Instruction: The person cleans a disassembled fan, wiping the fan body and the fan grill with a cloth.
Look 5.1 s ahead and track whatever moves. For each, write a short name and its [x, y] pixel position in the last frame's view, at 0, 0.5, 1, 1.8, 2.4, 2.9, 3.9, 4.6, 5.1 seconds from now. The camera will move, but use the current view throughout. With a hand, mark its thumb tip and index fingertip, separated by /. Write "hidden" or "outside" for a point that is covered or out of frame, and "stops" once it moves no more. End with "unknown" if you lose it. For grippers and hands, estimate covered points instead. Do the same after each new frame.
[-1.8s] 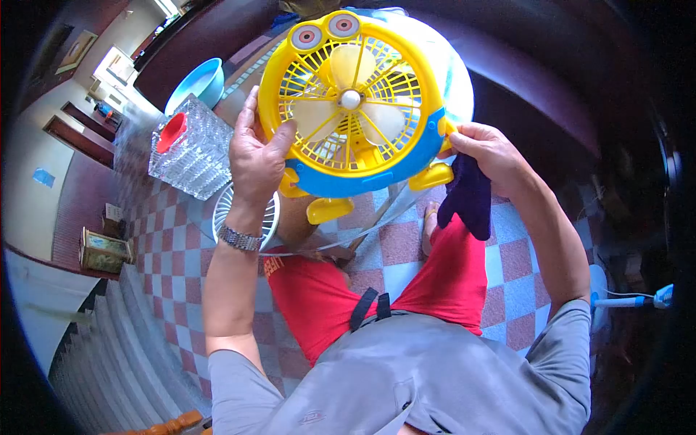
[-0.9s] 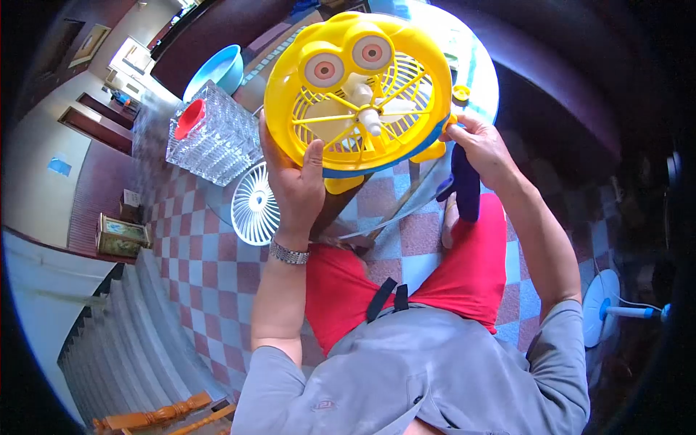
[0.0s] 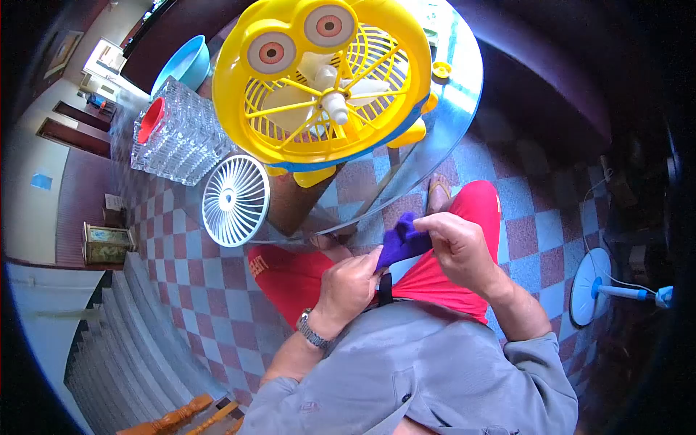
purple cloth: [403, 241] [370, 253] [425, 178] [431, 241] [411, 263] [411, 247] [427, 99] outside [442, 38]
left hand: [383, 272]/[383, 250] [385, 273]/[383, 262] [274, 166]/[218, 141] [269, 121]/[239, 100] [270, 127]/[244, 104] [286, 131]/[243, 107] [289, 138]/[249, 111] [279, 134]/[247, 107] [274, 132]/[242, 98]
right hand: [437, 232]/[422, 222] [405, 286]/[392, 234] [435, 196]/[424, 155] [441, 247]/[429, 227] [422, 270]/[411, 254] [424, 255]/[413, 235] [447, 102]/[444, 82] outside [454, 32]/[437, 18]

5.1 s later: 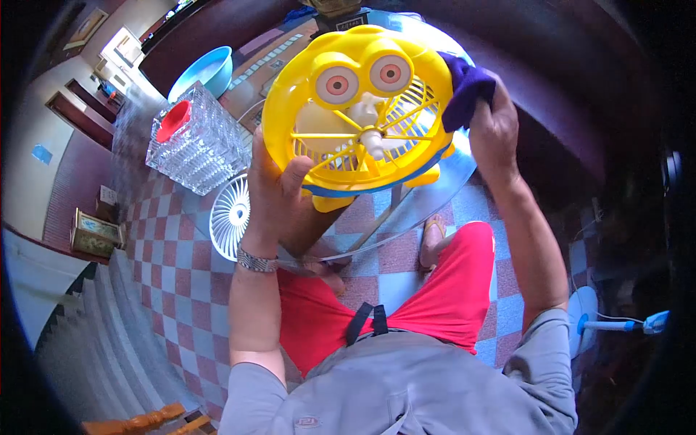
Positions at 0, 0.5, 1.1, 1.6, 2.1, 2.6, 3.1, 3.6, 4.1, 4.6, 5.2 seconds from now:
yellow cartoon fan body: [359, 112] [351, 117] [374, 94] [365, 114] stops
purple cloth: [465, 92] [454, 77] [215, 131] [282, 253] [315, 241] [312, 236] [313, 236] [325, 249] [509, 72] [489, 97] [487, 101]
left hand: [315, 158]/[285, 120] [303, 156]/[277, 114] [323, 200]/[289, 166] [234, 320]/[213, 265] unknown
right hand: [477, 89]/[463, 74] [471, 69]/[454, 48] [253, 178]/[249, 165] [331, 259]/[312, 251] [358, 256]/[328, 240] [359, 255]/[329, 235] [356, 253]/[330, 234] [364, 265]/[341, 254] [501, 79]/[514, 68] [485, 101]/[493, 90] [488, 104]/[491, 100]

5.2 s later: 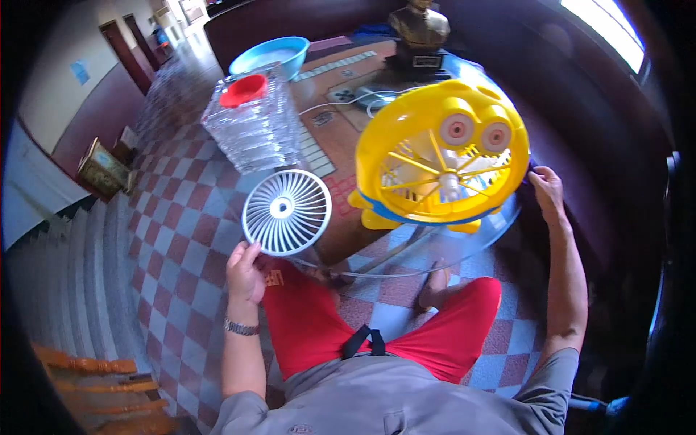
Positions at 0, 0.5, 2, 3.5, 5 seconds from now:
yellow cartoon fan body: [442, 156] [442, 153] [384, 94] stops
purple cloth: [531, 172] [531, 178] [521, 176] [445, 271] [455, 241]
white round fan grill: [286, 212] [292, 216] [366, 225] [378, 191] [379, 190]
left hand: [256, 241]/[259, 235] [269, 251]/[272, 244] [351, 275]/[359, 262] [384, 237]/[381, 213] [383, 235]/[377, 210]
right hand: [530, 174]/[532, 171] [478, 219]/[490, 187] [536, 186]/[531, 191] [458, 246]/[468, 243] [455, 208]/[453, 205]

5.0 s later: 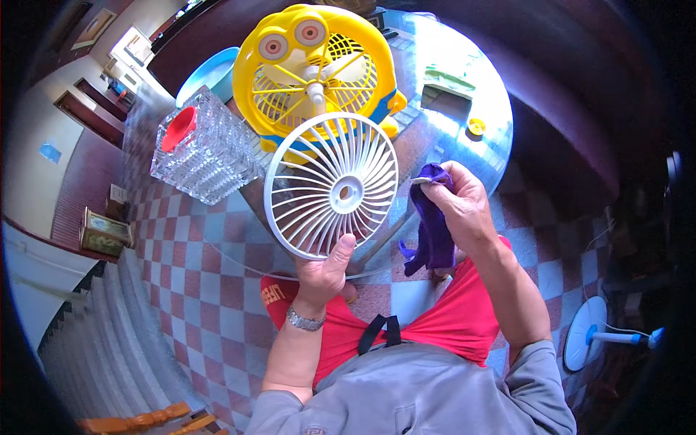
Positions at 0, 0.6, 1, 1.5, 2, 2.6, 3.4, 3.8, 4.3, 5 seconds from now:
purple cloth: [433, 223] [434, 230] [485, 185] [435, 222] [421, 211] [442, 220] [444, 231] [439, 232] stops
white round fan grill: [334, 187] [341, 188] [343, 186] [340, 187] [342, 187] [338, 184] [336, 183] [336, 184] [339, 184] [356, 193]
left hand: [348, 237]/[335, 211] [357, 239]/[346, 212] [355, 236]/[340, 210] [354, 240]/[339, 213] [356, 237]/[341, 210] [353, 232]/[335, 205] [351, 234]/[333, 207] [352, 231]/[334, 204] [354, 232]/[340, 209] [362, 243]/[358, 221]
right hand: [425, 184]/[422, 180] [418, 184]/[415, 176] [498, 121]/[489, 94] [414, 179]/[409, 161] [405, 174]/[406, 170] [403, 148]/[404, 154] [408, 175]/[404, 186] [403, 188]/[402, 194] [411, 183]/[414, 175] [418, 187]/[400, 175]

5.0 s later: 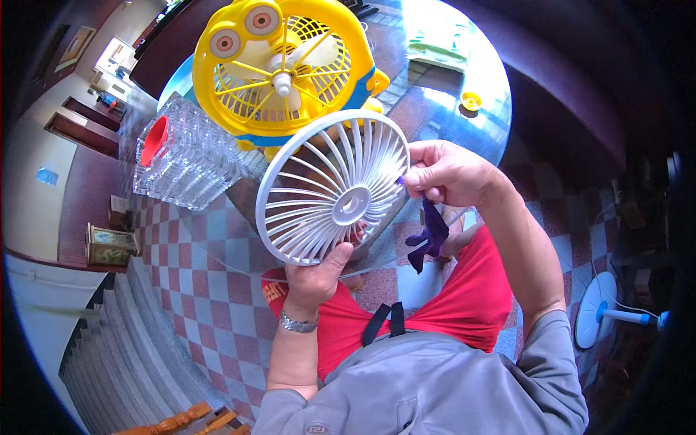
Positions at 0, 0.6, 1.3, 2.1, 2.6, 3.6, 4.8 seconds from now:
purple cloth: [432, 228] [440, 226] [435, 234] [436, 229] [416, 234] [392, 250] [372, 300]
white round fan grill: [336, 190] [368, 220] [371, 232] [360, 221] [351, 221] [330, 223] [301, 312]
left hand: [347, 244]/[341, 222] [379, 270]/[372, 239] [395, 207]/[401, 200] [382, 208]/[384, 191] [335, 154]/[340, 159] [346, 219]/[356, 214] [344, 295]/[354, 262]
right hand: [405, 179]/[386, 165] [414, 195]/[403, 187] [411, 205]/[399, 194] [408, 202]/[406, 201] [407, 194]/[402, 203] [396, 214]/[398, 221] [369, 271]/[377, 262]

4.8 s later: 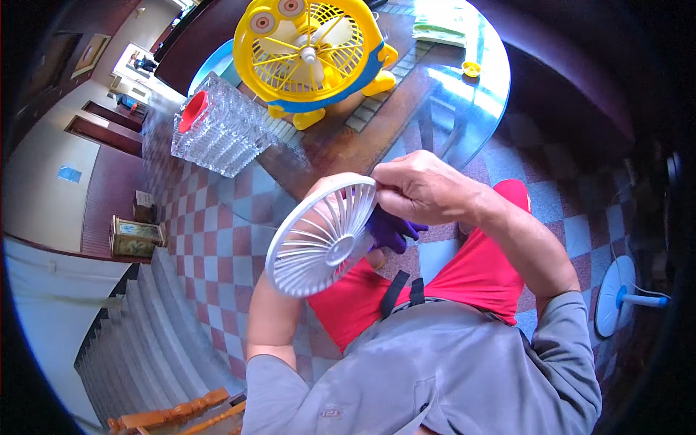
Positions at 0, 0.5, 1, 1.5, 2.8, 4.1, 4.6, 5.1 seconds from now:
purple cloth: [389, 228] [391, 212] [382, 212] [395, 215] [406, 229] [398, 195] [410, 238] [416, 234]
white round fan grill: [323, 236] [328, 194] [329, 204] [336, 219] [340, 224] [336, 213] [330, 214] [330, 218]
left hand: [363, 215]/[372, 198] [306, 215]/[317, 181] [320, 246]/[318, 218] [335, 273]/[322, 235] [344, 275]/[337, 237] [338, 264]/[329, 237] [325, 262]/[313, 228] [327, 268]/[312, 235]
right hand: [384, 193]/[392, 188] [390, 162]/[393, 171] [372, 181]/[377, 148] [394, 193]/[386, 179] [397, 215]/[387, 205] [421, 217]/[421, 206] [392, 233]/[389, 217] [407, 236]/[401, 233]

